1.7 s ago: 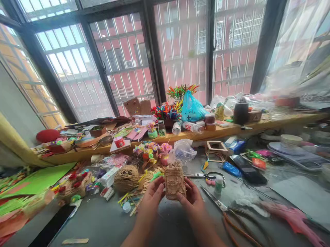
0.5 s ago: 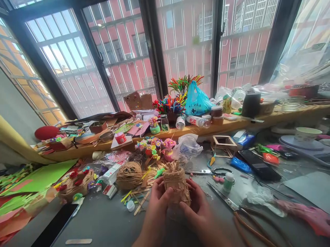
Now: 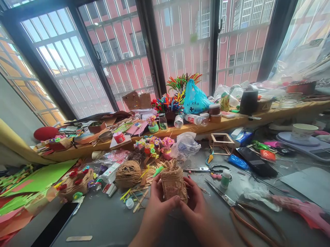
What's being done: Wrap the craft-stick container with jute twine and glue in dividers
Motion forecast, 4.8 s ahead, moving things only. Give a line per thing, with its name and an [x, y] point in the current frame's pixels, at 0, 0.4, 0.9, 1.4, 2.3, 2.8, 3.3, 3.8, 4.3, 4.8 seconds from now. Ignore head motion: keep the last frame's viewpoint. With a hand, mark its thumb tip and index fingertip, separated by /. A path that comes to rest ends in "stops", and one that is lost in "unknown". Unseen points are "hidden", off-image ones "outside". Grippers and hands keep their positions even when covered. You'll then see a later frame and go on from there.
left hand: [178, 196]/[164, 175] [168, 184]/[164, 176] [166, 185]/[163, 177] [169, 191]/[164, 177] [168, 189]/[163, 178] [167, 189]/[163, 178] [168, 194]/[163, 178] [165, 183]/[164, 177] [164, 182]/[165, 176] unknown

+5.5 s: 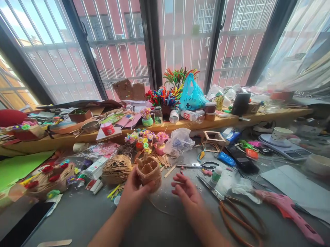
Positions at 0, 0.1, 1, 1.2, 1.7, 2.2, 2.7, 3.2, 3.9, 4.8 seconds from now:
twine-wrapped craft-stick container: [149, 173] [154, 175] [157, 165] [157, 166] [162, 176] [162, 178] [163, 178] [159, 173] [158, 167] [160, 167]
green and white glue bottle: [216, 176] [216, 176] [216, 176] [216, 176] [216, 176] [216, 176] [216, 176] [216, 176] hidden [212, 168]
left hand: [156, 182]/[148, 167] [158, 186]/[148, 166] [154, 161]/[154, 158] [154, 161]/[155, 158] [158, 163]/[166, 166] [158, 163]/[167, 168] [158, 163]/[166, 166] [154, 162]/[163, 164] [159, 169]/[161, 161] [161, 171]/[163, 162]
right hand: [176, 186]/[175, 176] [181, 182]/[180, 174] [178, 175]/[176, 178] [178, 174]/[177, 179] [159, 160]/[162, 163] [162, 165]/[159, 167] [163, 165]/[157, 168] [165, 163]/[158, 165] [201, 184]/[196, 173] [203, 170]/[210, 167]

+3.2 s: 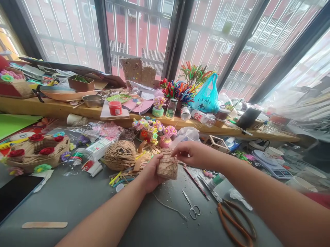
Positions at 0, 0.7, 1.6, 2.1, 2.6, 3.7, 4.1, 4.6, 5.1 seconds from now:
twine-wrapped craft-stick container: [168, 166] [169, 161] [172, 161] [171, 161] [173, 164] [172, 162] [175, 164] stops
green and white glue bottle: [218, 180] hidden [227, 172] [192, 187] [196, 184] [192, 183] [200, 178] [196, 178] [197, 178]
left hand: [164, 155]/[173, 158] [172, 163]/[171, 155] [175, 165]/[174, 156] [176, 165]/[174, 156] [179, 168]/[175, 156] [182, 173]/[167, 150] [184, 174]/[170, 151] [182, 176]/[169, 150] [183, 176]/[170, 150]
right hand: [181, 158]/[172, 159] [212, 185]/[207, 174] [221, 173]/[225, 171] [191, 193]/[187, 181] [194, 187]/[189, 176] [190, 186]/[186, 174] [201, 180]/[194, 169] [196, 180]/[188, 168] [196, 180]/[188, 169]

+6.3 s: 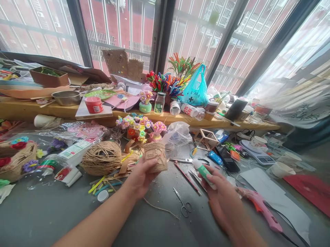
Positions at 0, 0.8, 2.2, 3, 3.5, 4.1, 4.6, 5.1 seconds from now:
twine-wrapped craft-stick container: [155, 156] [148, 150] [151, 151] [159, 167] [159, 167] [146, 152] stops
green and white glue bottle: [205, 174] [193, 158] [191, 160] stops
left hand: [159, 160]/[156, 150] [146, 151]/[148, 143] [149, 153]/[153, 148] [158, 162]/[163, 160] [157, 162]/[163, 160] [145, 151]/[147, 147] [142, 149]/[144, 146] [144, 150]/[146, 147]
right hand: [206, 174]/[202, 166] [190, 164]/[190, 160] [167, 168]/[164, 172] [160, 147]/[163, 153] [160, 149]/[162, 154] [168, 158]/[166, 158] [158, 178]/[160, 175] [161, 170]/[159, 175]

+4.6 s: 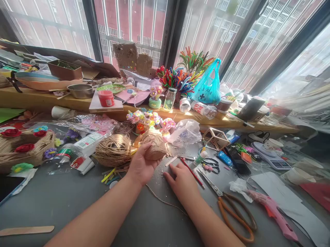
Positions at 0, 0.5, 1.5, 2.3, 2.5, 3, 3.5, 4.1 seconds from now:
twine-wrapped craft-stick container: [154, 146] [155, 148] [161, 157] [155, 150] [158, 151] [158, 150] [163, 155] [168, 169]
left hand: [152, 143]/[154, 141] [154, 145]/[155, 142] [161, 149]/[166, 150] [151, 143]/[156, 142] [153, 144]/[158, 143] [155, 144]/[161, 144] [162, 149]/[166, 149] [171, 156]/[176, 161]
right hand: [166, 173]/[167, 171] [169, 165]/[167, 170] [163, 145]/[168, 151] [178, 157]/[176, 156] [186, 175]/[184, 173] [186, 174]/[183, 175] [189, 162]/[187, 166] [173, 159]/[174, 165]

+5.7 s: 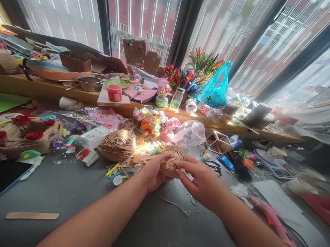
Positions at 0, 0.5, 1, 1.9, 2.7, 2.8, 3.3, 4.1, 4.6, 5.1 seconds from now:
twine-wrapped craft-stick container: [172, 161] [170, 155] [173, 154] [180, 158] stops
left hand: [174, 154]/[177, 156] [170, 150]/[172, 149] [172, 151]/[176, 144] [183, 157]/[179, 143] [183, 157]/[178, 144] [183, 157]/[178, 144] [182, 156]/[178, 144] [181, 158]/[179, 146] [179, 154]/[181, 147] [177, 146]/[186, 149]
right hand: [180, 171]/[173, 172] [195, 167]/[190, 166] [186, 174]/[186, 163] [181, 166]/[185, 149] [186, 159]/[184, 149] [188, 159]/[184, 149] [189, 158]/[185, 149] [186, 158]/[183, 149] [186, 159]/[183, 149] [184, 163]/[184, 150]

